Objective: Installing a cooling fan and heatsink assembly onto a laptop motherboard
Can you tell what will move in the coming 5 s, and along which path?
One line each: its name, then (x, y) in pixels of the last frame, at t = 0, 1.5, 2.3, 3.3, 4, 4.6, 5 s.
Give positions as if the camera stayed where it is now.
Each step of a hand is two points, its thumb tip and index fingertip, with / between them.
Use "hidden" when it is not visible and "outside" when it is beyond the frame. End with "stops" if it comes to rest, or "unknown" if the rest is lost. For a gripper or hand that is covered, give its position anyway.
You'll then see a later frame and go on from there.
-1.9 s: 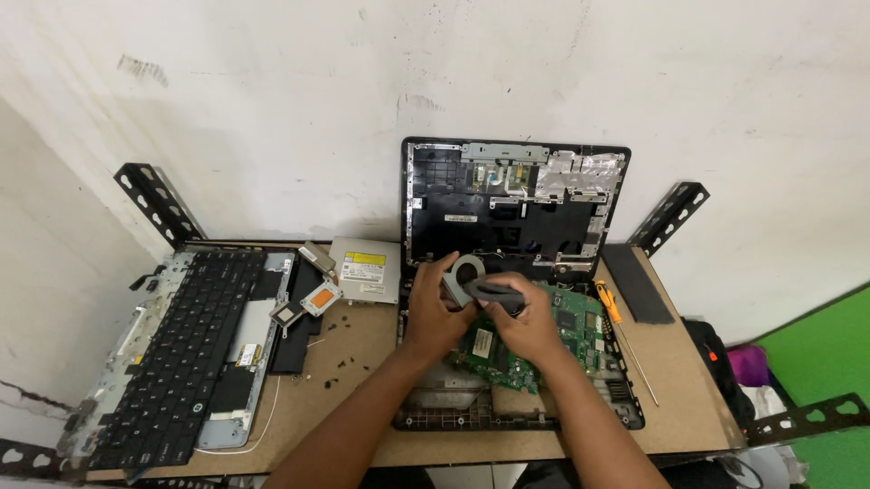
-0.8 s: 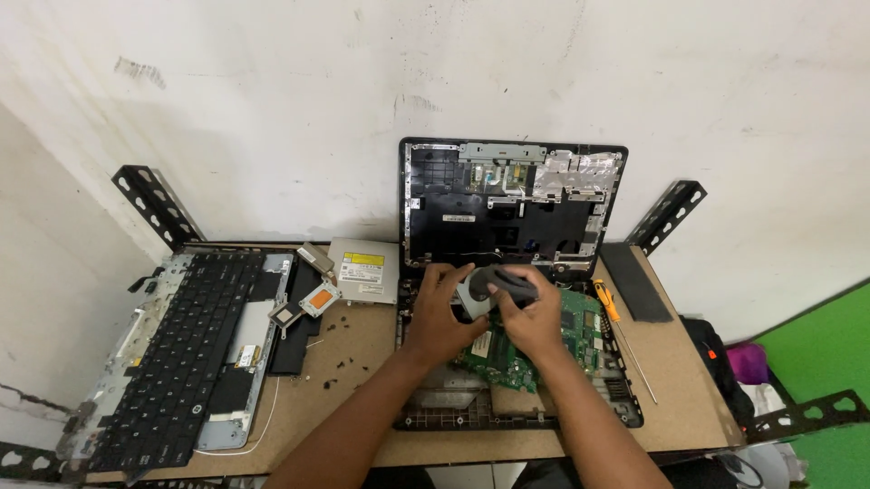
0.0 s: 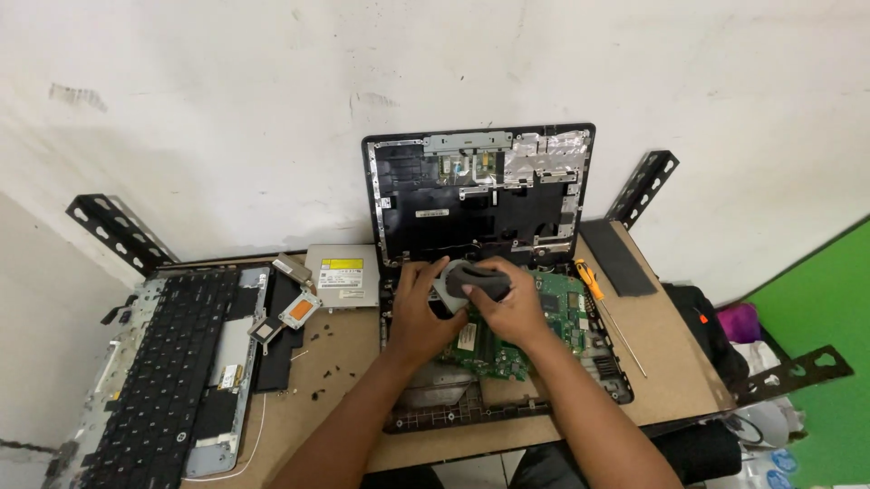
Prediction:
silver laptop cooling fan: (450, 284) (453, 283) (434, 267) (450, 272) (440, 267) stops
folded dark grey foam pad: (478, 281) (481, 282) (499, 262) (496, 265) (492, 269) (459, 267) (472, 272)
left hand: (457, 304)/(447, 259) (461, 302)/(447, 259) (451, 285)/(418, 244) (453, 281)/(445, 259) (445, 276)/(434, 261) (440, 274)/(435, 253) (440, 276)/(434, 253)
right hand: (471, 286)/(469, 274) (477, 281)/(468, 271) (491, 265)/(502, 261) (469, 274)/(481, 272) (483, 268)/(494, 265) (455, 280)/(465, 264) (466, 274)/(466, 272)

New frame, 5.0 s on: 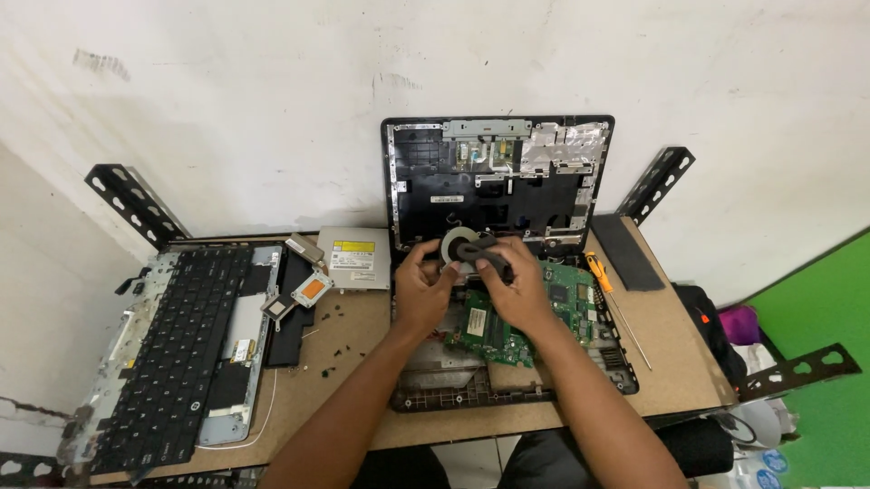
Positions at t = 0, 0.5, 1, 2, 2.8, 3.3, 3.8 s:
silver laptop cooling fan: (458, 250) (469, 257) (469, 257) (451, 251) (447, 268) (447, 268) (446, 276)
folded dark grey foam pad: (485, 259) (495, 254) (492, 251) (487, 259) (489, 270) (492, 266) (477, 276)
left hand: (454, 262)/(448, 239) (464, 270)/(458, 246) (461, 271)/(457, 248) (450, 266)/(439, 249) (459, 282)/(442, 242) (450, 277)/(440, 250) (467, 282)/(442, 256)
right hand: (479, 261)/(479, 259) (493, 250)/(493, 253) (489, 249)/(492, 251) (481, 258)/(485, 252) (470, 282)/(474, 250) (480, 271)/(484, 243) (475, 288)/(471, 263)

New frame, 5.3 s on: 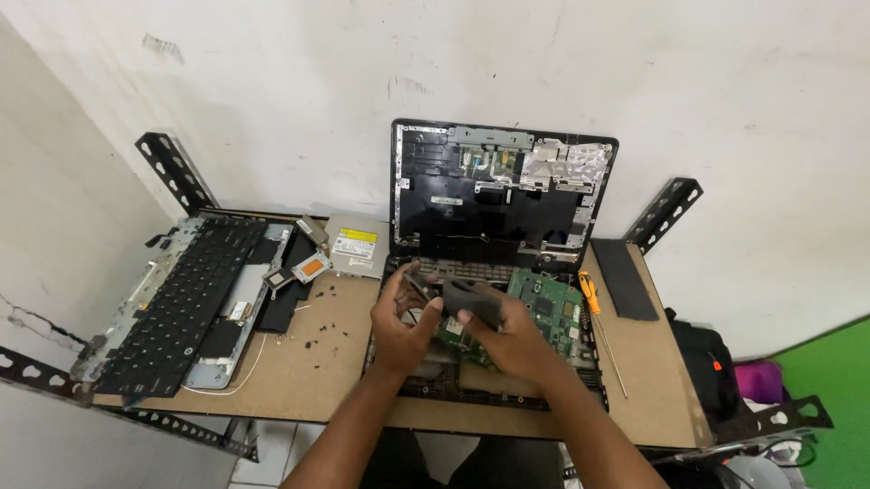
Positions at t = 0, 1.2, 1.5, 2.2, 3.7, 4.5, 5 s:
silver laptop cooling fan: (421, 289) (439, 301) (443, 302) (456, 297) (456, 282) (448, 282) (445, 283)
folded dark grey foam pad: (470, 303) (467, 293) (475, 294) (495, 295) (464, 308) (453, 317) (462, 300)
left hand: (433, 297)/(415, 262) (455, 300)/(438, 265) (459, 301)/(441, 268) (469, 313)/(451, 261) (442, 290)/(444, 277) (430, 291)/(430, 278) (434, 298)/(435, 277)
right hand: (467, 316)/(455, 300) (451, 299)/(451, 311) (454, 300)/(459, 314) (464, 293)/(461, 304) (460, 313)/(456, 294) (451, 327)/(444, 300) (463, 309)/(459, 281)

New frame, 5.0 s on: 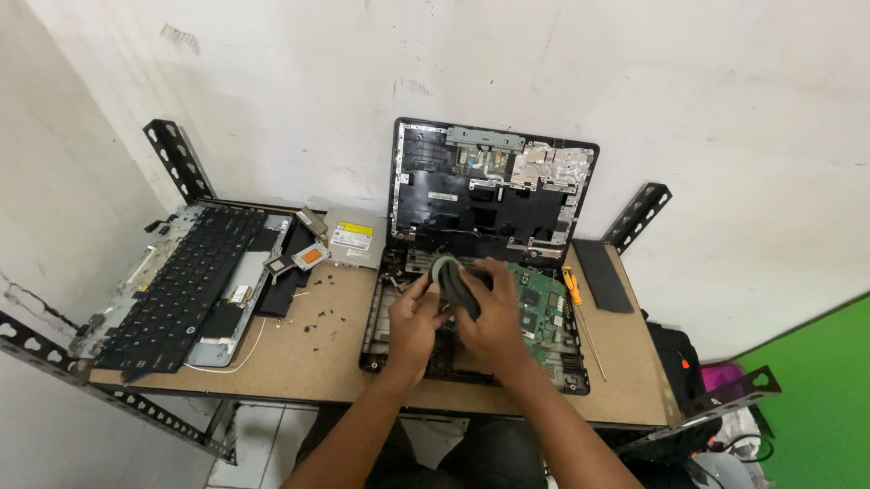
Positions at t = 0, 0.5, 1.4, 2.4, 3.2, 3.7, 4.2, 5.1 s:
silver laptop cooling fan: (444, 273) (445, 284) (450, 295) (452, 289) (437, 288) (443, 294) (437, 291) (438, 287)
folded dark grey foam pad: (461, 288) (465, 302) (467, 315) (451, 311) (456, 299) (476, 298) (477, 306) (467, 323)
left hand: (435, 286)/(435, 268) (430, 295)/(433, 275) (432, 303)/(437, 281) (433, 303)/(439, 278) (435, 298)/(435, 276) (439, 291)/(435, 277) (425, 285)/(411, 278) (427, 276)/(434, 270)
right hand: (461, 296)/(458, 270) (457, 308)/(456, 295) (471, 316)/(460, 309) (447, 308)/(440, 287) (446, 306)/(446, 272) (462, 300)/(469, 279) (457, 304)/(473, 301) (462, 320)/(462, 310)

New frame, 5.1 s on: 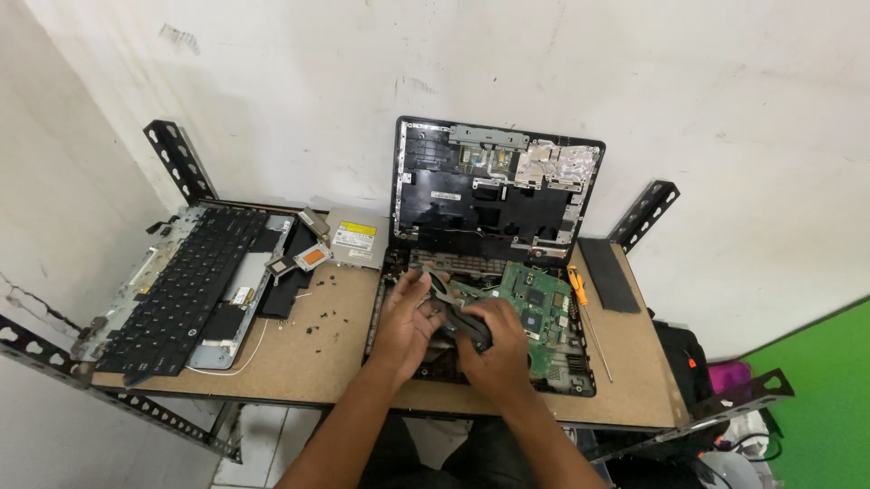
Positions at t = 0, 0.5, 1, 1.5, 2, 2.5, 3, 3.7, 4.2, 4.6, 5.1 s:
silver laptop cooling fan: (438, 287) (432, 284) (430, 284) (428, 284) (425, 290) (421, 290) (423, 289) (411, 280) (420, 292) (440, 280) (439, 285)
folded dark grey foam pad: (468, 323) (467, 324) (473, 324) (470, 325) (475, 330) (474, 327) (476, 324) (491, 315) (509, 289) (439, 309) (435, 308)
left hand: (427, 276)/(434, 269) (438, 285)/(432, 268) (441, 290)/(426, 270) (439, 290)/(422, 273) (439, 292)/(425, 278) (437, 294)/(424, 279) (435, 293)/(425, 279) (411, 276)/(409, 264) (405, 282)/(420, 267) (429, 273)/(444, 259) (416, 281)/(443, 265)
right hand: (463, 320)/(462, 310) (460, 317)/(457, 308) (463, 316)/(460, 308) (451, 313)/(461, 311) (460, 316)/(461, 312) (468, 318)/(460, 311) (467, 320)/(462, 310) (477, 311)/(478, 303) (509, 278)/(505, 268) (440, 335)/(443, 294) (440, 322)/(432, 293)

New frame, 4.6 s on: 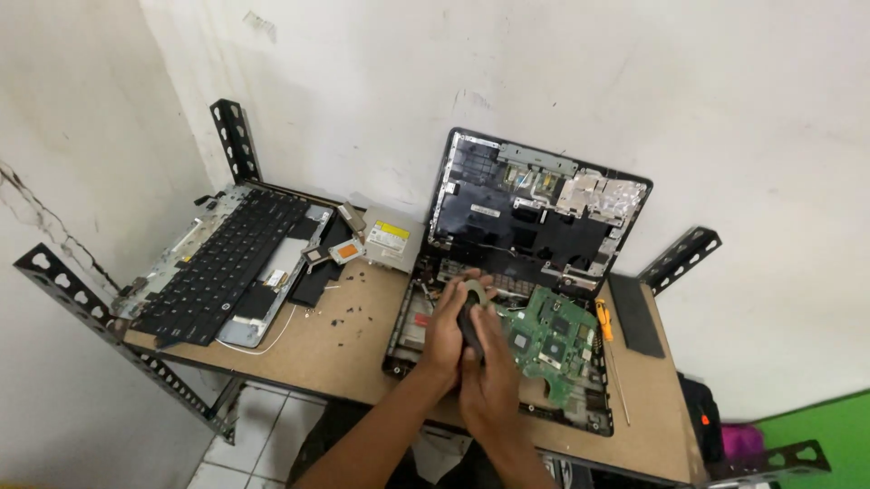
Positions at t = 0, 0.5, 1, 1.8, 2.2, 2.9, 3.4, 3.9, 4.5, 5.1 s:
silver laptop cooling fan: (472, 295) (471, 299) (473, 309) (465, 325) (462, 323) (468, 316) (463, 317) (467, 317) (464, 314) (465, 301)
folded dark grey foam pad: (470, 323) (466, 321) (482, 337) (493, 328) (518, 331) (497, 351) (492, 354) (489, 354) (480, 351) (476, 336)
left hand: (462, 286)/(478, 274) (449, 292)/(477, 280) (456, 299)/(486, 291) (453, 303)/(479, 296) (444, 299)/(474, 294) (451, 290)/(477, 286) (447, 292)/(473, 285) (455, 293)/(473, 289) (459, 291)/(467, 292) (459, 280)/(469, 280)
right hand: (468, 349)/(475, 308) (469, 336)/(465, 306) (467, 328)/(473, 315) (488, 312)/(484, 309) (512, 312)/(508, 307) (480, 336)/(484, 332) (476, 336)/(476, 335) (474, 334)/(473, 330) (466, 333)/(466, 329) (461, 323)/(460, 322)

